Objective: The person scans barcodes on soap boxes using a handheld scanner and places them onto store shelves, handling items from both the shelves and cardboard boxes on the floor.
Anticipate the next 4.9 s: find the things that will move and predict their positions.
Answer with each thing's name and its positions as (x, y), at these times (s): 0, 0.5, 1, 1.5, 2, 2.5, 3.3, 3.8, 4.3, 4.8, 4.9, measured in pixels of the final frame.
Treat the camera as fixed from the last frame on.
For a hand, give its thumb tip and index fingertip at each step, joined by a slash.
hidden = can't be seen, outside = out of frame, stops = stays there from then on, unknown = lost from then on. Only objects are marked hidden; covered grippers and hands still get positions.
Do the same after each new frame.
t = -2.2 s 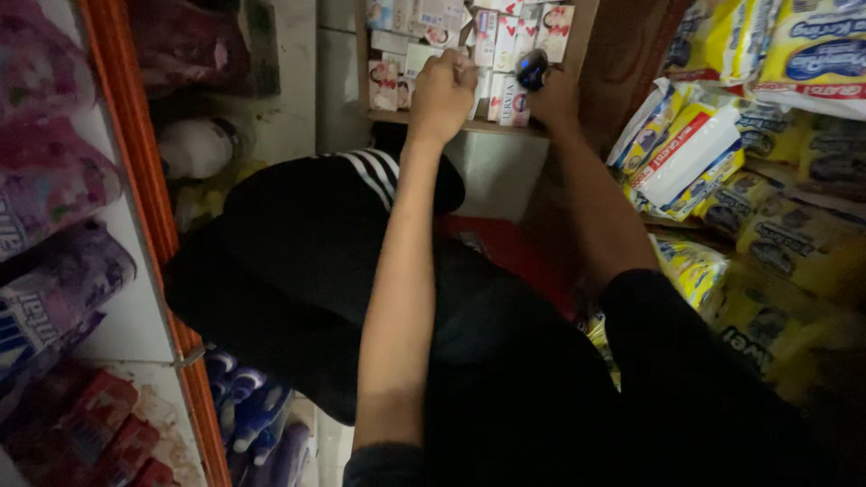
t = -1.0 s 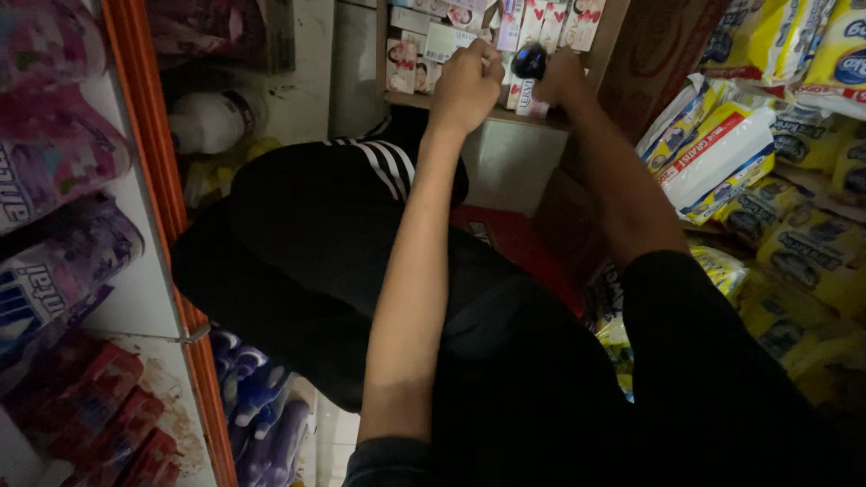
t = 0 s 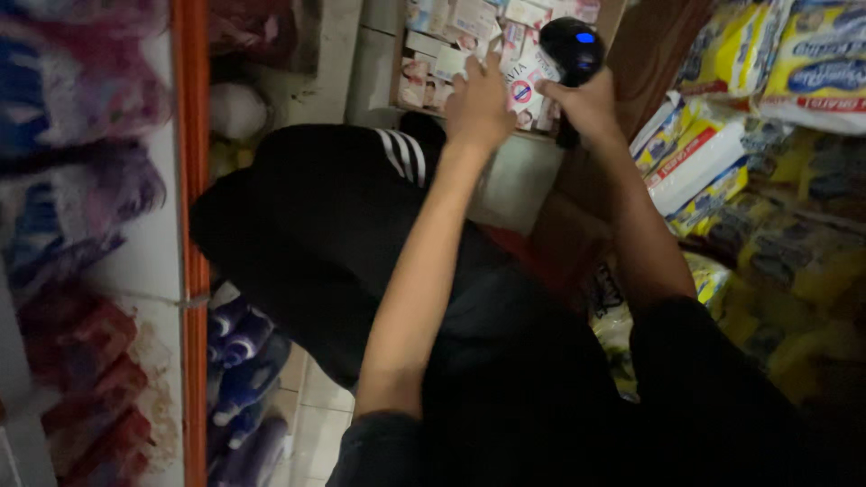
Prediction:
black handheld barcode scanner: (571, 51) (421, 208) (337, 468) (232, 364) (222, 336) (161, 364) hidden hidden hidden hidden hidden
white and pink Lervia soap box: (525, 89) (300, 299) (257, 461) (244, 472) (242, 435) (176, 470) hidden hidden hidden hidden hidden
left hand: (510, 110)/(498, 57) (282, 326)/(293, 242) outside/(229, 418) (292, 467)/(180, 479) outside/(161, 461) outside unknown
right hand: (542, 86)/(556, 75) (415, 269)/(405, 225) (377, 470)/(302, 456) (267, 408)/(227, 382) (257, 390)/(208, 344) (205, 412)/(148, 380) unknown

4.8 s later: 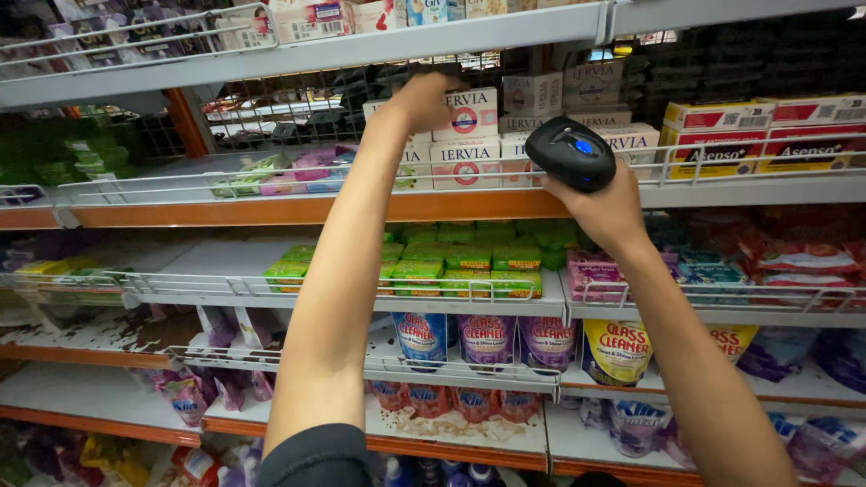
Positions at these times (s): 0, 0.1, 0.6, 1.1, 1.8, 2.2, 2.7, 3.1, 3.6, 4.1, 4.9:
black handheld barcode scanner: (570, 154) (571, 153) (729, 350) outside outside outside outside outside outside outside outside
left hand: (460, 115)/(469, 86) (452, 111)/(464, 83) (673, 344)/(684, 326) outside outside outside outside outside outside outside outside/(541, 468)
right hand: (547, 182)/(557, 156) (543, 179)/(553, 152) (682, 353)/(689, 338) outside outside outside outside outside outside outside outside

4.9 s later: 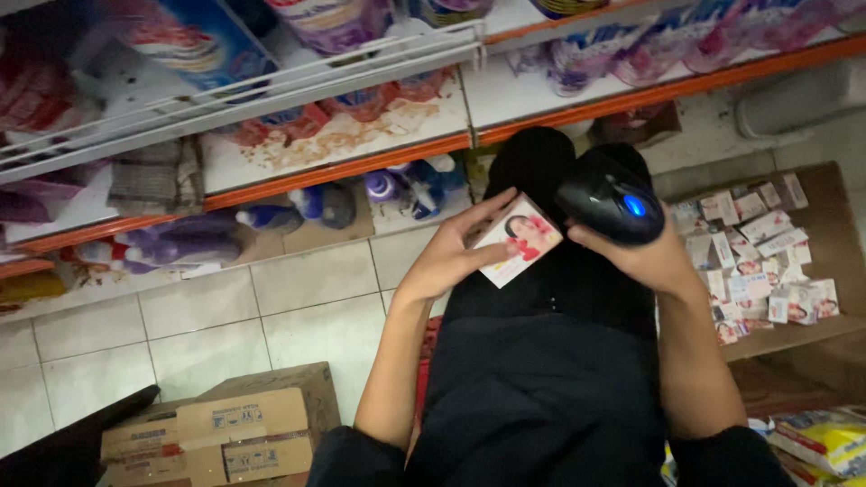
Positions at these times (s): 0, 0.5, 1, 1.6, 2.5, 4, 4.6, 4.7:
black handheld barcode scanner: (609, 198) (551, 186) (485, 54) hidden hidden hidden hidden hidden
white and pink Giv soap box: (516, 241) (483, 227) (239, 88) hidden hidden hidden hidden hidden
left hand: (514, 252)/(512, 190) (481, 233)/(442, 185) (362, 153)/(92, 13) unknown
right hand: (574, 239)/(581, 205) (513, 223)/(525, 186) (409, 131)/(420, 76) unknown

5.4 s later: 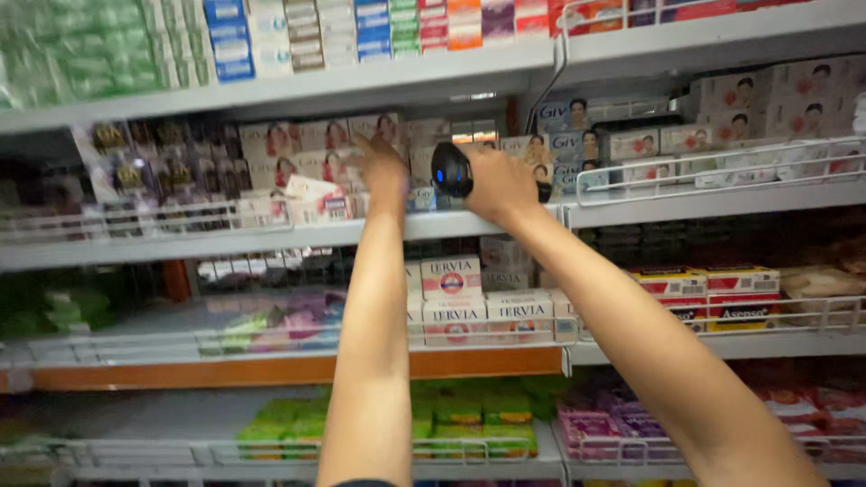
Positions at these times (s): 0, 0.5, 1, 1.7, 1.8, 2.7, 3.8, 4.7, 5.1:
black handheld barcode scanner: (453, 170) (458, 170) (468, 173) outside outside outside outside outside outside
left hand: (385, 146)/(375, 135) (377, 148)/(356, 136) (418, 120)/(398, 115) outside outside outside outside outside outside
right hand: (471, 187)/(463, 153) (480, 189)/(475, 168) (481, 190)/(481, 162) outside outside outside outside outside outside

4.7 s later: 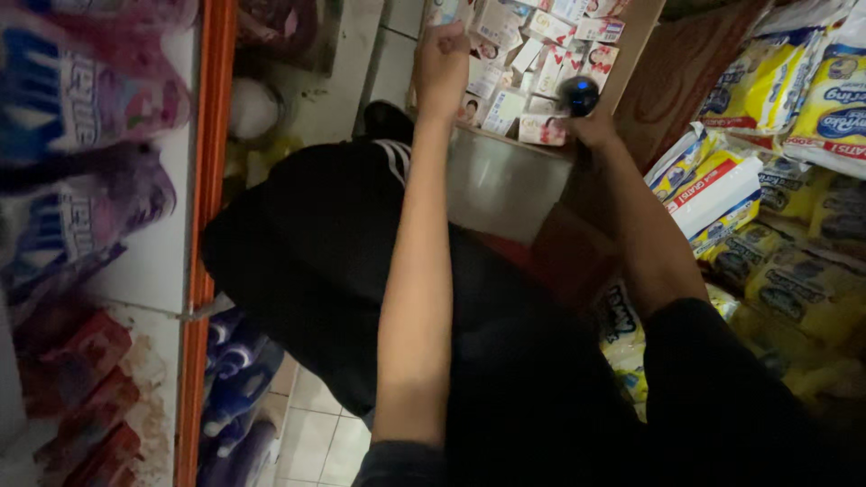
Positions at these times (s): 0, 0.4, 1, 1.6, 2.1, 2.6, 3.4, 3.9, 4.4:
black handheld barcode scanner: (579, 96) (515, 134) (491, 167) (516, 53) (521, 91) (587, 146) (356, 406) (362, 309) (267, 303)
white and orange Lervia soap box: hidden hidden hidden hidden hidden (562, 116) outside outside (237, 432)
left hand: (462, 37)/(458, 27) (470, 50)/(467, 48) (475, 71)/(474, 70) (487, 79)/(481, 70) (497, 88)/(490, 88) (552, 89)/(518, 87) (149, 481)/(206, 386) (292, 482)/(166, 436) (262, 480)/(169, 422)
right hand: (549, 116)/(562, 96) (512, 158)/(517, 143) (489, 193)/(494, 181) (499, 69)/(510, 75) (510, 111)/(520, 106) (555, 170)/(566, 152) (382, 428)/(336, 383) (361, 358)/(358, 328) (278, 368)/(264, 328)

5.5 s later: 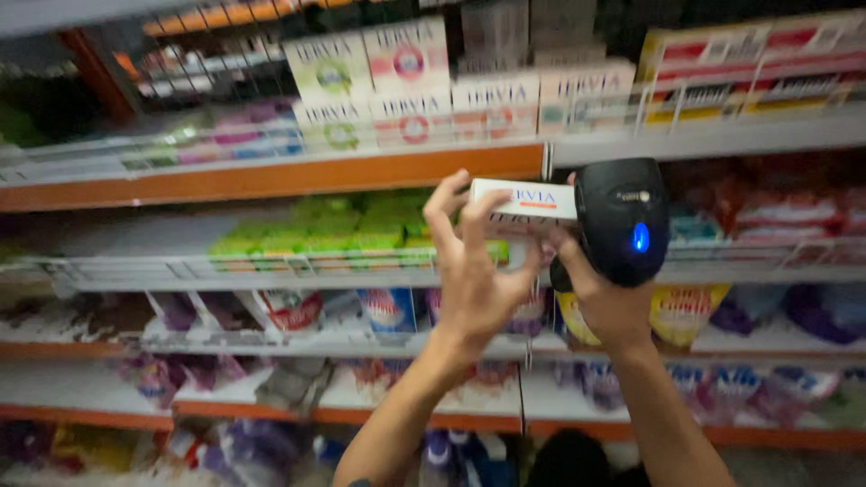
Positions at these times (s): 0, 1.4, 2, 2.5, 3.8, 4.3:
black handheld barcode scanner: (621, 221) (624, 147) (616, 158) (662, 225) outside outside
white and orange Lervia soap box: (525, 210) (489, 70) (494, 56) (508, 56) hidden hidden
left hand: (537, 245)/(500, 190) (470, 73)/(479, 33) (471, 65)/(483, 21) (585, 228)/(589, 211) outside outside
right hand: (558, 239)/(569, 211) (570, 168)/(573, 166) (562, 181)/(576, 169) (614, 252)/(617, 230) outside outside

